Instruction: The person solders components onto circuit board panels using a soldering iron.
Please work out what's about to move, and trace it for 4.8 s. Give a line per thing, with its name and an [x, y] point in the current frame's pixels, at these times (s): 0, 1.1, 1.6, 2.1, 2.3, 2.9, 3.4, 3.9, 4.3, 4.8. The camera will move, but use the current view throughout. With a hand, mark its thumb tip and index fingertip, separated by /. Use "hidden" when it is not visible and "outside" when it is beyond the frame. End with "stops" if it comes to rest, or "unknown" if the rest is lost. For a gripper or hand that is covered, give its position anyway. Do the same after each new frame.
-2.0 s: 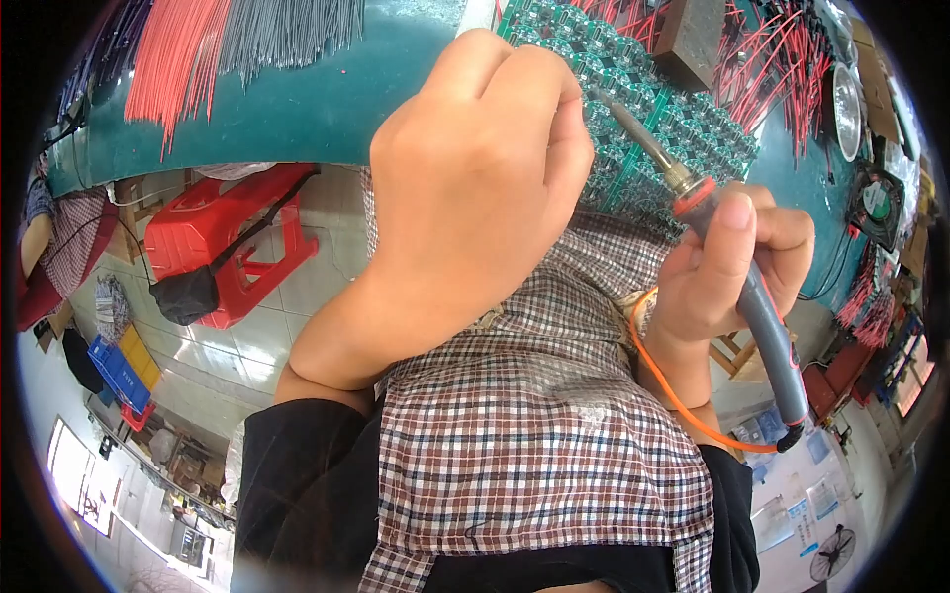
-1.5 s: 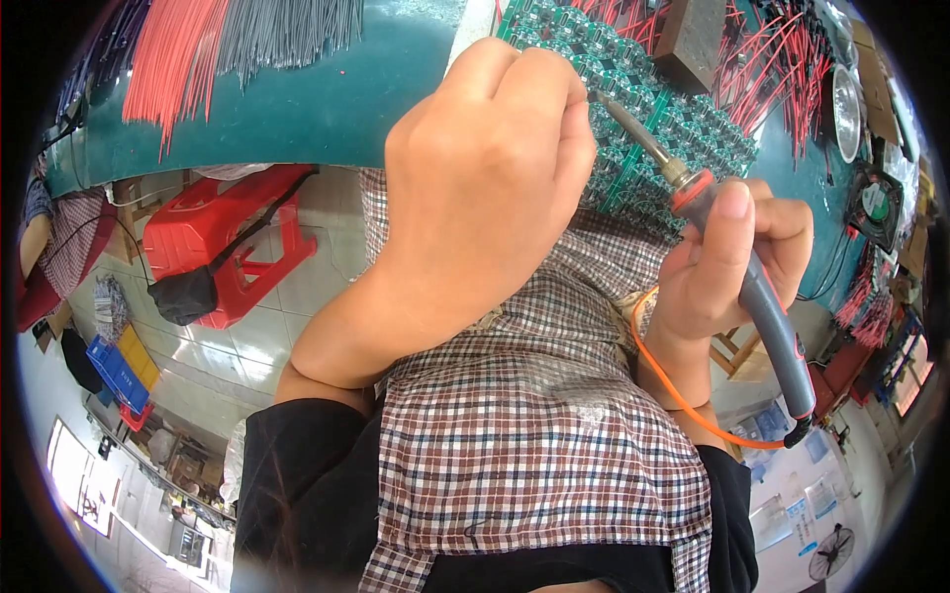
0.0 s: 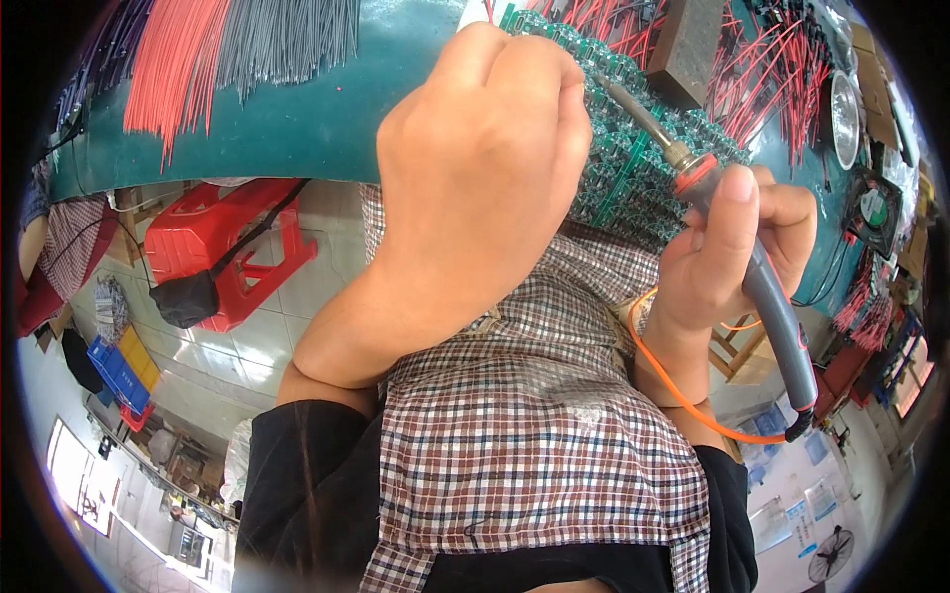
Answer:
gray soldering iron with orange cord: [729, 221] [752, 209] [749, 242] [742, 231] [740, 230] [745, 236] [740, 236] [783, 274] [737, 307] [767, 327]
thin silver solder wire: [589, 80] [611, 82] [613, 103] [616, 92] [617, 93] [620, 94] [621, 102] [644, 119] [535, 243] [200, 346]
left hand: [561, 94]/[561, 84] [579, 93]/[584, 86] [576, 109]/[581, 97] [581, 105]/[587, 93] unknown
right hand: [725, 166]/[749, 204] [747, 152]/[767, 195] [752, 187]/[765, 227] [738, 179]/[757, 218] [736, 180]/[754, 216] [747, 186]/[764, 222] [740, 186]/[757, 221] [794, 227]/[792, 259] [736, 253]/[744, 274] [785, 284]/[775, 298]

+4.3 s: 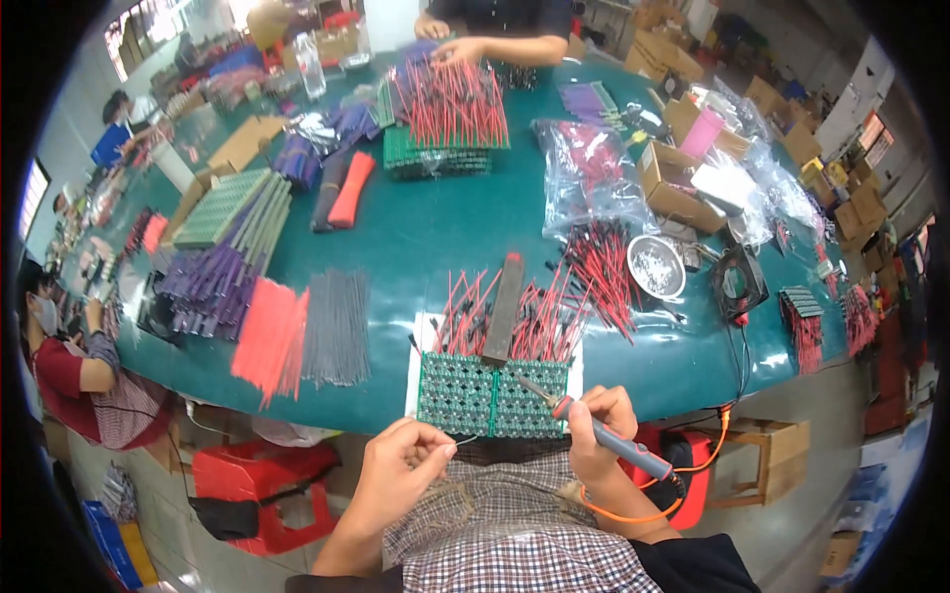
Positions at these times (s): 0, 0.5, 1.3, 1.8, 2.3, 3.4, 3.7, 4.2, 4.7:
gray soldering iron with orange cord: [597, 430] [639, 428] [655, 396] [625, 401] [553, 415] [551, 421] [549, 444] [554, 443] [552, 429]
thin silver solder wire: [462, 442] [286, 481] [264, 510] [469, 468] [495, 436] [420, 401] [436, 414] [473, 395] [477, 388]
left hand: [449, 449]/[444, 447] [193, 424]/[195, 428] [186, 458]/[185, 459] [458, 470]/[455, 470] [486, 434]/[489, 439] [412, 413]/[405, 413] [441, 411]/[435, 410] [460, 401]/[454, 400] [468, 396]/[459, 397]
right hand: [573, 404]/[589, 411] [625, 398]/[631, 410] [636, 369]/[642, 379] [602, 383]/[595, 378] [505, 432]/[525, 403] [540, 453]/[541, 399] [531, 436]/[554, 420] [536, 432]/[557, 429] [533, 416]/[556, 413]

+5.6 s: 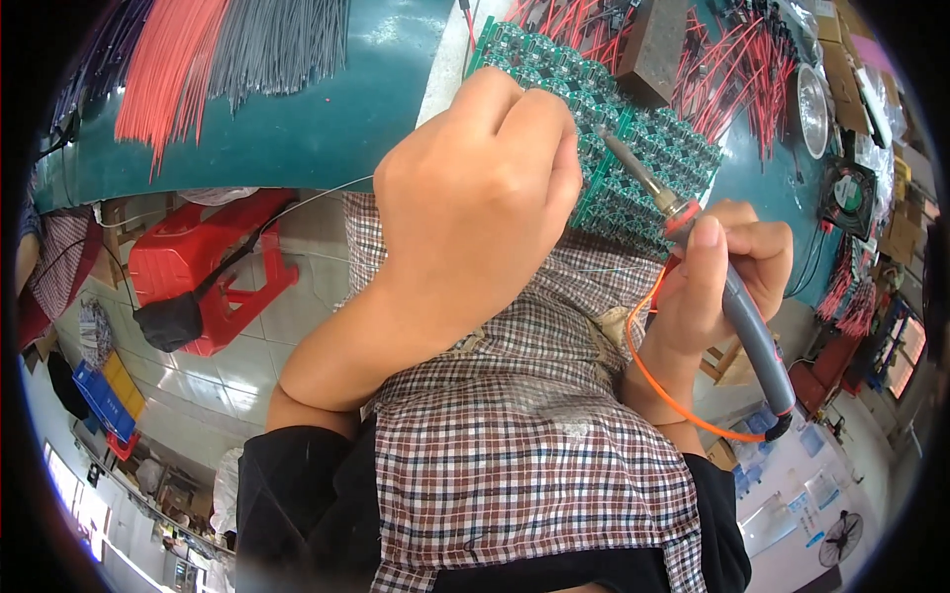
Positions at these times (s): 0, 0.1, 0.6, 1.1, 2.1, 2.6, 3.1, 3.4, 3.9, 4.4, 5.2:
gray soldering iron with orange cord: [711, 258] [708, 255] [703, 249] [708, 294] [674, 329] [660, 316] [660, 311] [673, 317] [669, 304] [671, 338] [646, 334]
thin silver solder wire: [580, 130] [580, 131] [585, 132] [564, 163] [551, 195] [549, 197] [551, 197] [554, 194] [558, 191] [536, 214] [542, 220]
left hand: [551, 140]/[554, 135] [551, 139]/[553, 135] [553, 139]/[555, 135] [528, 166]/[530, 161] [522, 201]/[524, 198] [521, 213]/[518, 213] [516, 203]/[521, 203] [524, 204]/[530, 199] [528, 198]/[531, 195] [509, 224]/[510, 222] [518, 235]/[515, 234]
right hand: [697, 218]/[727, 244] [693, 216]/[724, 241] [688, 208]/[721, 232] [704, 252]/[734, 276] [671, 297]/[694, 310] [640, 279]/[677, 294] [637, 279]/[678, 290] [651, 282]/[689, 298] [652, 269]/[688, 286] [667, 306]/[688, 322] [620, 303]/[663, 309]

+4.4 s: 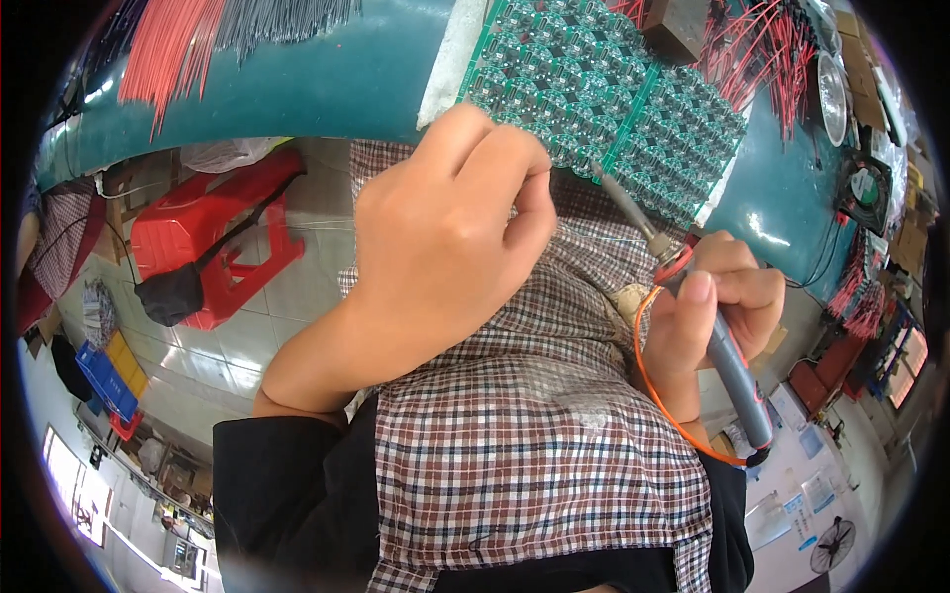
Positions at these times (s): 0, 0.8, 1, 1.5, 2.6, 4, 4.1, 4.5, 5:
gray soldering iron with orange cord: [698, 307] [670, 304] [677, 311] [677, 295] [683, 306] [703, 288] [700, 284] stops
thin silver solder wire: [557, 168] [562, 177] [565, 177] [570, 173] [586, 184] [598, 157] stops
left hand: [527, 179]/[529, 174] [536, 192]/[534, 189] [537, 186]/[539, 183] [548, 186]/[541, 182] [559, 191]/[559, 186] [572, 171]/[568, 168] [572, 171]/[570, 167] [568, 165]/[573, 162] [568, 162]/[576, 156]
right hand: [695, 271]/[715, 292] [644, 268]/[688, 278] [655, 275]/[696, 287] [655, 260]/[698, 275] [666, 273]/[703, 286] [689, 254]/[721, 271] [685, 250]/[719, 268] stops

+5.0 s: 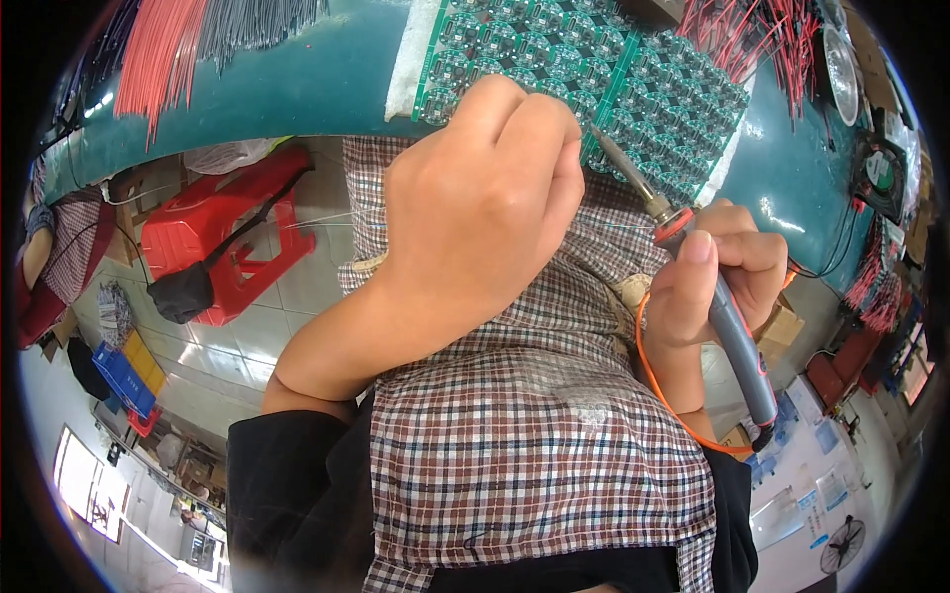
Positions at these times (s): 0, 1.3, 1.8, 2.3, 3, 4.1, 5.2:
gray soldering iron with orange cord: [701, 268] [713, 242] [719, 242] [720, 240] [729, 219] [736, 223] [742, 191]
thin silver solder wire: [585, 133] [592, 109] [598, 105] [602, 106] [599, 75] [606, 76] [612, 35]
left hand: [551, 147]/[556, 139] [561, 117]/[567, 112] [566, 114]/[571, 104] [569, 113]/[572, 106] [563, 83]/[567, 77] [572, 83]/[580, 75] [585, 43]/[590, 30]
right hand: [682, 232]/[721, 251] [694, 207]/[732, 226] [702, 206]/[741, 227] [700, 205]/[740, 226] [706, 183]/[749, 201] [718, 184]/[755, 207] [717, 156]/[761, 176]

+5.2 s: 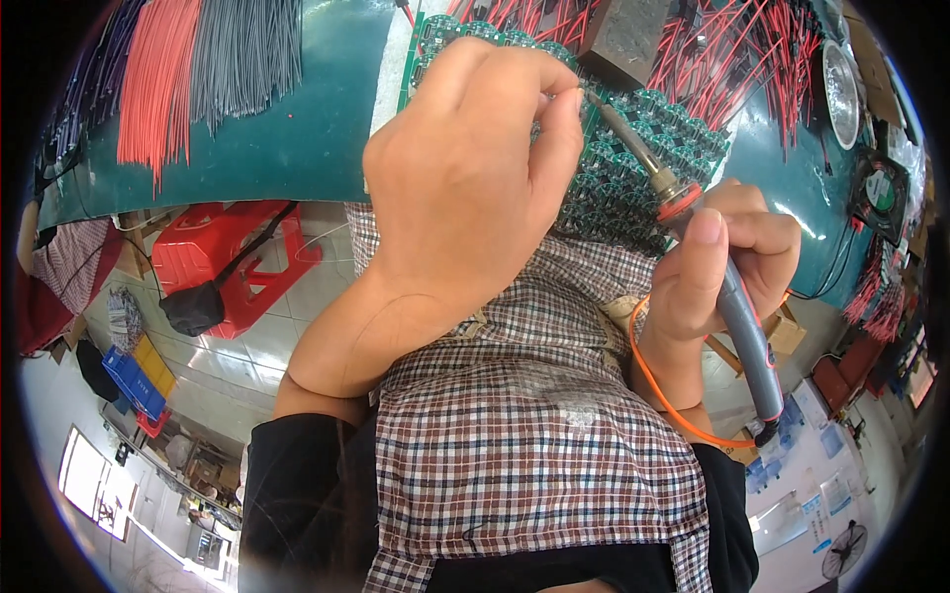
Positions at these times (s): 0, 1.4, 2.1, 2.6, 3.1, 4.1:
gray soldering iron with orange cord: [710, 246] [735, 279] [733, 263] [737, 269] [736, 262] [717, 296]
thin silver solder wire: [582, 89] [608, 119] [621, 116] [627, 119] [628, 116] hidden
left hand: [555, 98]/[558, 86] [571, 122]/[578, 116] [587, 123]/[594, 115] stops
right hand: [685, 211]/[731, 230] [734, 235]/[754, 261] [726, 220]/[754, 251] [735, 225]/[758, 256] [730, 220]/[755, 249] [713, 256]/[735, 282]

